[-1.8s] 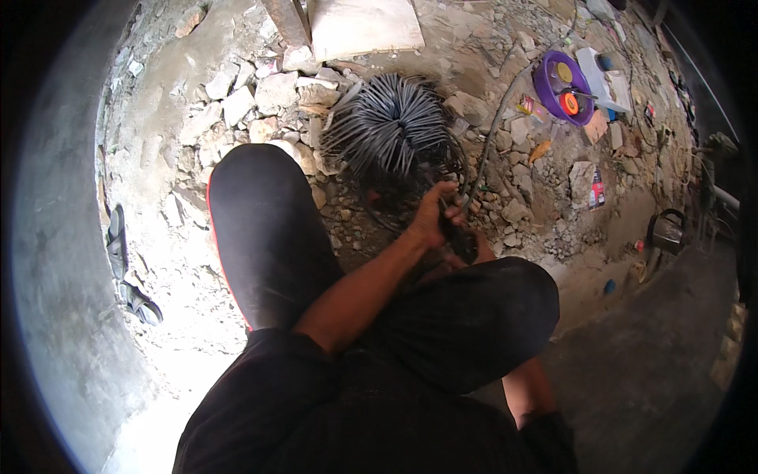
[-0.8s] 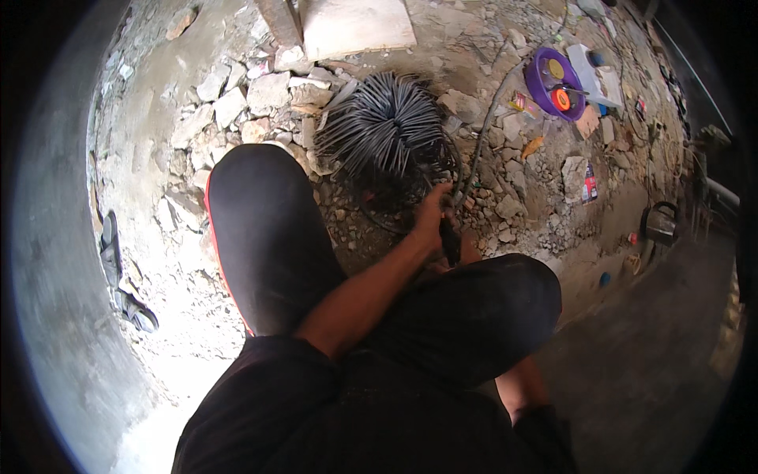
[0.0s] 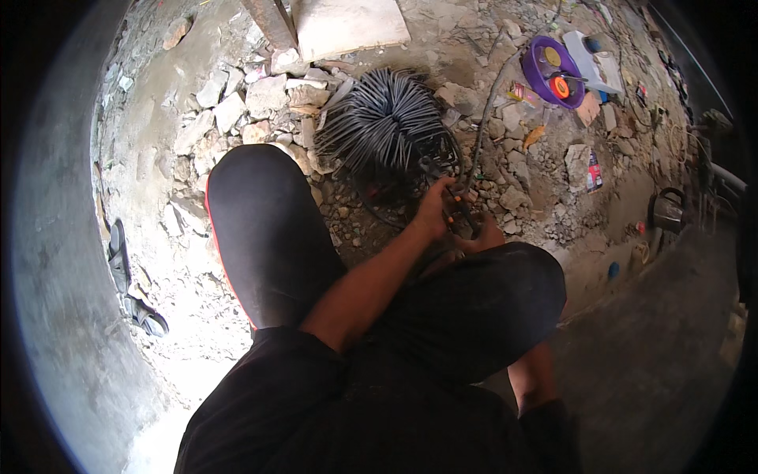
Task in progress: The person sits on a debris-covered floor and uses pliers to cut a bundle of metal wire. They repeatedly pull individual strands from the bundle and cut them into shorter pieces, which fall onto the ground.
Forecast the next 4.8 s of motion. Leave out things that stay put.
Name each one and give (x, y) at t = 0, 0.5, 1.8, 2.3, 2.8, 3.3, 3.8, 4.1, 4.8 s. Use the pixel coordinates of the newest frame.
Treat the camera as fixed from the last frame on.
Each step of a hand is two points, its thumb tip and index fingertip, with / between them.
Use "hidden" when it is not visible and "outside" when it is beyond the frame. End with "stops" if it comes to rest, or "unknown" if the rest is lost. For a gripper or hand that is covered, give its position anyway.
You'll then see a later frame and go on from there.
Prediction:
pliers with black and orange handles: (454, 207) (446, 212) (433, 190) (429, 188) (447, 211) (445, 216) (431, 207) (428, 204) (443, 204)
left hand: (449, 174)/(460, 187) (451, 183)/(462, 190) (431, 197)/(434, 208) (426, 187)/(431, 199) (457, 178)/(463, 193) (453, 185)/(447, 201) (445, 194)/(433, 207) (442, 196)/(429, 211) (445, 173)/(453, 187)
right hand: (454, 235)/(468, 220) (451, 236)/(454, 221) (445, 206)/(437, 211) (433, 206)/(436, 204) (445, 239)/(444, 225) (464, 236)/(469, 224) (440, 183)/(437, 173) (451, 133)/(462, 138) (441, 235)/(462, 221)

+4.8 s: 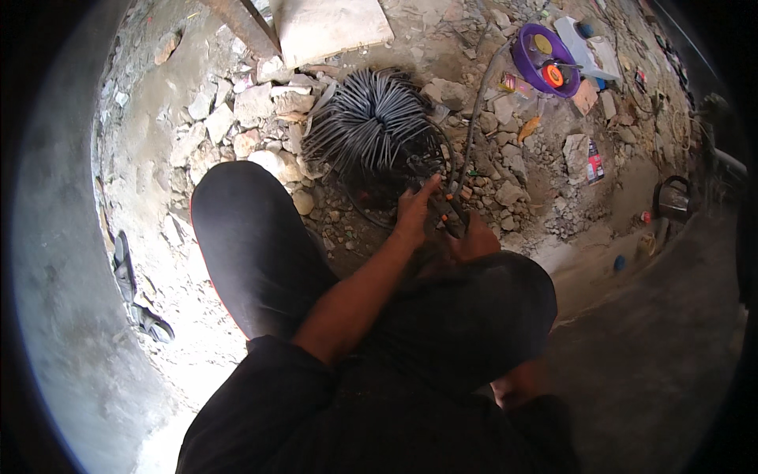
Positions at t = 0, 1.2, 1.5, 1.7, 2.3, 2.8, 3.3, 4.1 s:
left hand: (439, 172)/(449, 186) (421, 182)/(423, 190) (417, 182)/(420, 194) (414, 185)/(416, 196) (413, 183)/(419, 191) (411, 184)/(417, 193) (434, 173)/(420, 189) (442, 172)/(447, 190)
right hand: (439, 235)/(461, 221) (448, 221)/(445, 217) (445, 220)/(443, 215) (446, 219)/(446, 212) (440, 227)/(434, 213) (432, 229)/(428, 216) (429, 227)/(442, 212) (433, 236)/(448, 214)

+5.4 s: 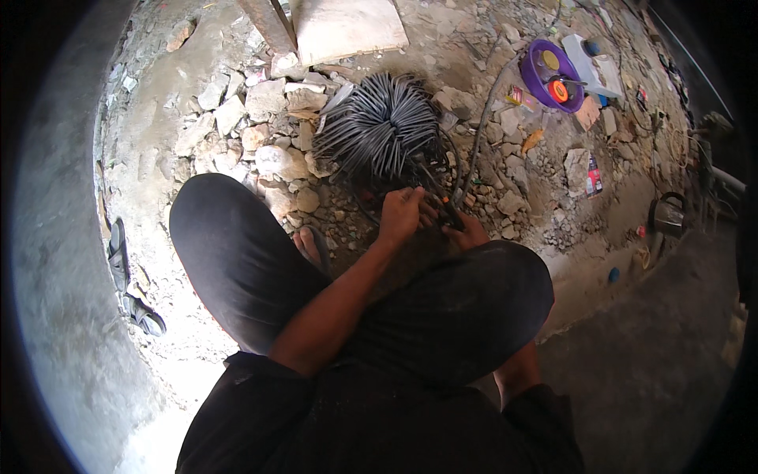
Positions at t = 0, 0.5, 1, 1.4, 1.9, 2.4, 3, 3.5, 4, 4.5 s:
pliers with black and orange handles: (441, 199) (445, 187) (429, 200) (448, 186) (438, 195) (438, 190) (435, 198) (430, 201) (442, 186) (425, 201)
left hand: (421, 186)/(431, 198) (423, 188)/(431, 200) (422, 153)/(398, 146) (404, 122)/(401, 95) (405, 154)/(398, 87) (427, 166)/(408, 176) (403, 176)/(402, 183) (404, 179)/(402, 184) (401, 176)/(396, 177) (401, 178)/(395, 178)
right hand: (444, 230)/(440, 212) (467, 222)/(459, 186) (426, 225)/(432, 224) (472, 216)/(480, 197) (436, 217)/(433, 214) (448, 223)/(451, 201) (430, 226)/(432, 208) (423, 229)/(430, 204) (443, 209)/(451, 199) (418, 217)/(429, 206)

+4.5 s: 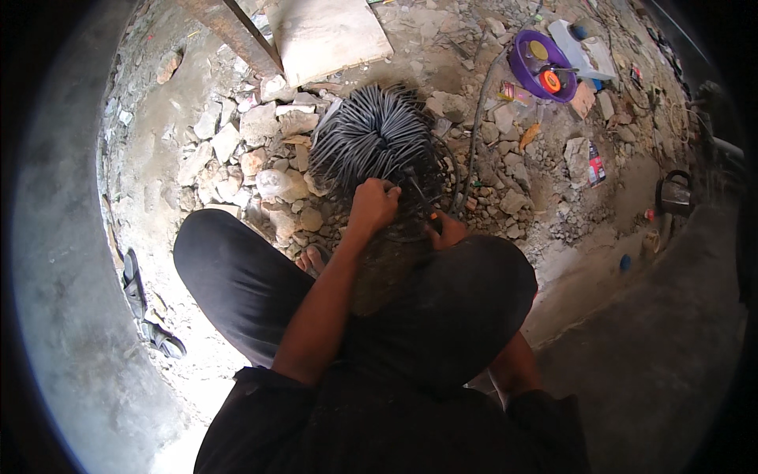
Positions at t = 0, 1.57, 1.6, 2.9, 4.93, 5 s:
pliers with black and orange handles: (426, 209) (424, 210) (423, 210) (427, 194) (411, 197) (414, 197)
left hand: (399, 189)/(393, 190) (397, 188)/(392, 190) (397, 188)/(392, 190) (433, 163)/(438, 116) (417, 153)/(435, 107) (415, 151)/(429, 107)
right hand: (421, 225)/(431, 212) (418, 227)/(429, 210) (417, 227)/(428, 211) (441, 211)/(447, 201) (415, 232)/(430, 208) (413, 235)/(423, 211)

